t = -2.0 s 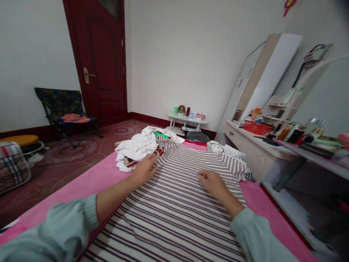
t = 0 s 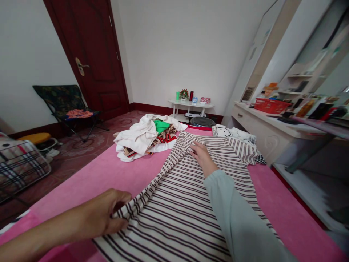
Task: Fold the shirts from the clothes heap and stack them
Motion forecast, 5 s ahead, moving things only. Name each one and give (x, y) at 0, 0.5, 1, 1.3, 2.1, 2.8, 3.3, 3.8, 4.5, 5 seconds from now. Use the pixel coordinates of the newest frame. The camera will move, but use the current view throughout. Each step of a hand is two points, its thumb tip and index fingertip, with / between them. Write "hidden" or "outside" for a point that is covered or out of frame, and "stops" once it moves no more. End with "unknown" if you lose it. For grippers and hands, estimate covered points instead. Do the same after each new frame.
black and white striped t-shirt: (188, 196) (198, 190) (200, 183) (201, 185) (200, 177) (216, 190) (215, 188) (200, 187) (199, 205) (190, 201)
left hand: (133, 227)/(131, 222) (164, 244)/(169, 223) (217, 231)/(211, 235) (197, 167)/(193, 154) (197, 167)/(193, 156) (196, 167)/(192, 156) (196, 167)/(192, 156) (195, 166)/(192, 156) (196, 167)/(192, 156) (192, 161)/(193, 159)
right hand: (191, 145)/(194, 142) (202, 136)/(202, 136) (204, 143)/(205, 142) (207, 146)/(208, 141) (181, 141)/(184, 136) (261, 157)/(274, 162) (248, 150)/(251, 151) (200, 135)/(201, 138) (234, 215)/(235, 207) (207, 245)/(199, 214)

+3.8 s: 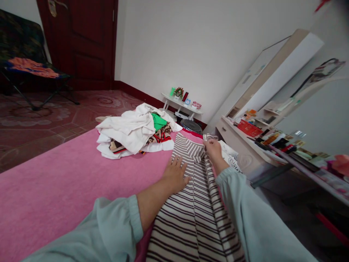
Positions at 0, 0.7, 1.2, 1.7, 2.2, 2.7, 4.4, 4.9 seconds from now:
black and white striped t-shirt: (194, 200) (190, 219) (194, 224) (192, 198) (193, 188) (192, 187) (190, 207) (194, 211)
left hand: (192, 177)/(187, 163) (191, 178)/(187, 164) (191, 172)/(190, 168) (195, 177)/(196, 169) (194, 181)/(199, 173) (195, 180)/(197, 172) (181, 187)/(191, 192) (172, 246)/(176, 253)
right hand: (199, 143)/(199, 146) (228, 237)/(226, 225) outside/(207, 244) (200, 158)/(200, 157) (194, 145)/(194, 144) (186, 140)/(186, 136) (204, 260)/(190, 250) outside

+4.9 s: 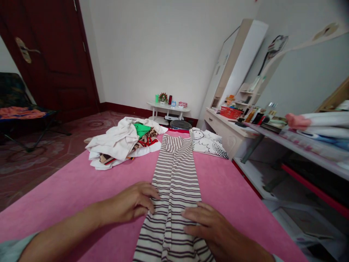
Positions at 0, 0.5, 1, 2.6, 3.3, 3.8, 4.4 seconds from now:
black and white striped t-shirt: (174, 189) (173, 184) (175, 169) (174, 169) (174, 165) (170, 168) (181, 167)
left hand: (153, 212)/(158, 218) (155, 209)/(151, 218) (165, 157)/(164, 150) (170, 161)/(169, 154) (157, 183)/(153, 177) (156, 166)/(151, 167) (200, 203)/(196, 201)
right hand: (201, 236)/(187, 230) (195, 200)/(187, 202) (188, 154)/(187, 151) (177, 158)/(179, 153) (154, 156)/(161, 156) (166, 139)/(166, 139) (202, 160)/(202, 158)

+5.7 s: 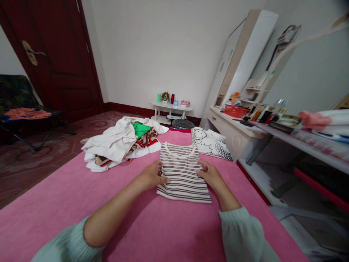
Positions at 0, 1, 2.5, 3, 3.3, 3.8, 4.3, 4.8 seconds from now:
black and white striped t-shirt: (182, 173) (181, 166) (210, 142) (215, 144) (208, 143) stops
left hand: (168, 180)/(164, 167) (176, 169)/(181, 170) (165, 156)/(162, 149) unknown
right hand: (198, 172)/(196, 161) (175, 163)/(178, 159) (208, 133)/(211, 138) (219, 136)/(221, 139) (209, 130)/(207, 135) unknown

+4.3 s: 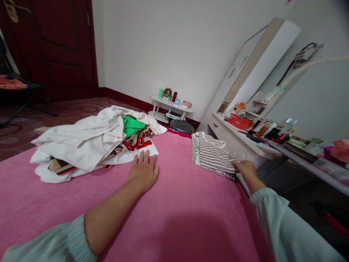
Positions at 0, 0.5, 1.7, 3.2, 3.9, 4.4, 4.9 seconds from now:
left hand: (158, 166)/(156, 155) (158, 166)/(155, 156) (156, 185)/(152, 169) (91, 150)/(81, 138) (83, 147)/(84, 142) (83, 148)/(84, 142) (79, 156)/(83, 146)
right hand: (233, 161)/(237, 163) (202, 156)/(206, 151) (170, 190)/(175, 177) (174, 188)/(174, 179) stops

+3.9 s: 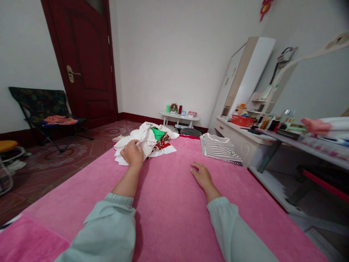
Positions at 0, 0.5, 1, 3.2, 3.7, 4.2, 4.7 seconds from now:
plain white shirt: (141, 139) (140, 139) (140, 139) (205, 150) (210, 147) (184, 166) (181, 167)
left hand: (139, 144)/(138, 142) (138, 145)/(137, 142) (136, 150)/(137, 145) (201, 183)/(201, 159) (204, 165)/(204, 150) unknown
right hand: (192, 169)/(190, 165) (192, 169)/(190, 165) (191, 169)/(190, 165) (221, 144)/(224, 141) (226, 134)/(230, 128) (207, 148)/(211, 146) (198, 168)/(202, 164)

